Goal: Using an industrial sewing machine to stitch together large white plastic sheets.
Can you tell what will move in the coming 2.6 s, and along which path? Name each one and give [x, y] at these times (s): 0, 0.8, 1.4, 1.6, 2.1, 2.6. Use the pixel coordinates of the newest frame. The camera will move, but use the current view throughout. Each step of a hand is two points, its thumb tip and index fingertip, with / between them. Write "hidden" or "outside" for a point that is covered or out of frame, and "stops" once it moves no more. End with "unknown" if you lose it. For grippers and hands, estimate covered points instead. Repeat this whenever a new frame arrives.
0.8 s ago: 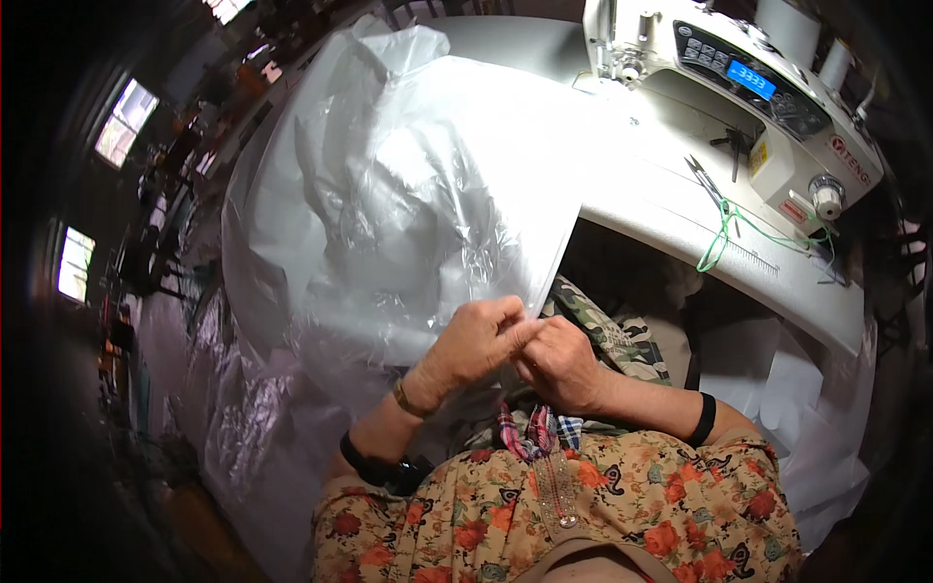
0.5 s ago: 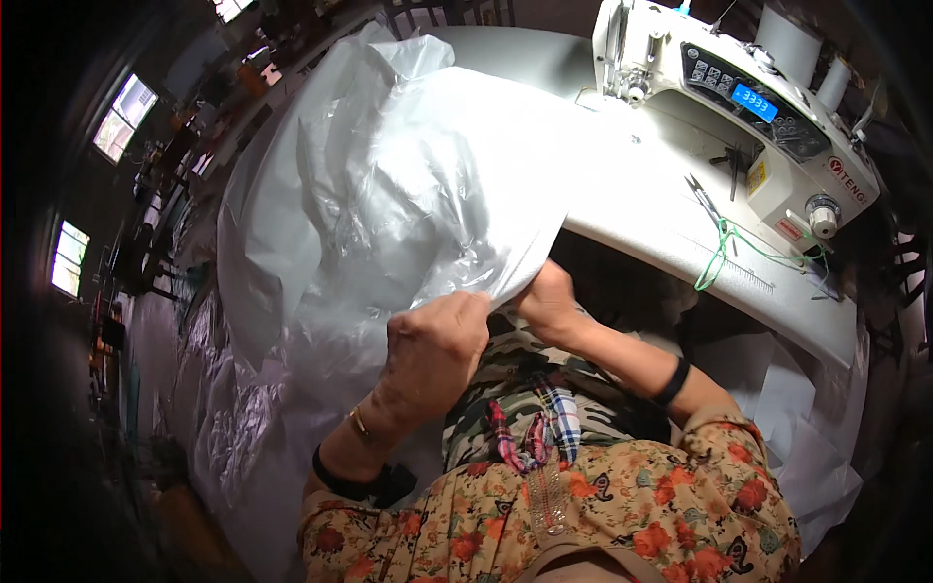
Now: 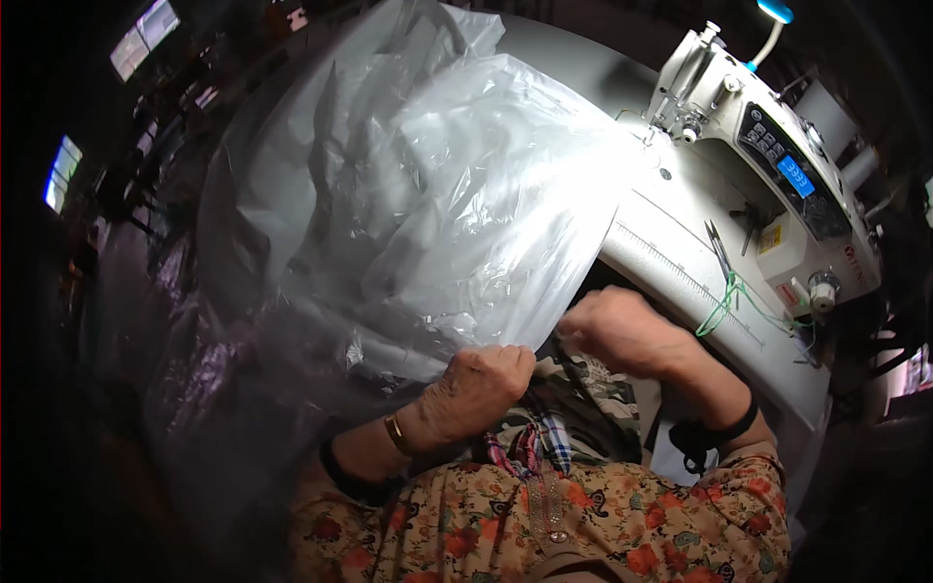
large translucent white plastic sheet: [415, 216] [414, 224] [424, 209] [442, 196] [455, 165] [465, 138]
left hand: [508, 371]/[512, 370] [505, 375]/[524, 341] [505, 370]/[522, 335] [520, 374]/[540, 350] [561, 298]/[565, 288] [609, 204]/[596, 208]
right hand: [572, 339]/[576, 333] [635, 191]/[626, 186] [619, 188]/[619, 178] [619, 193]/[624, 186] stops

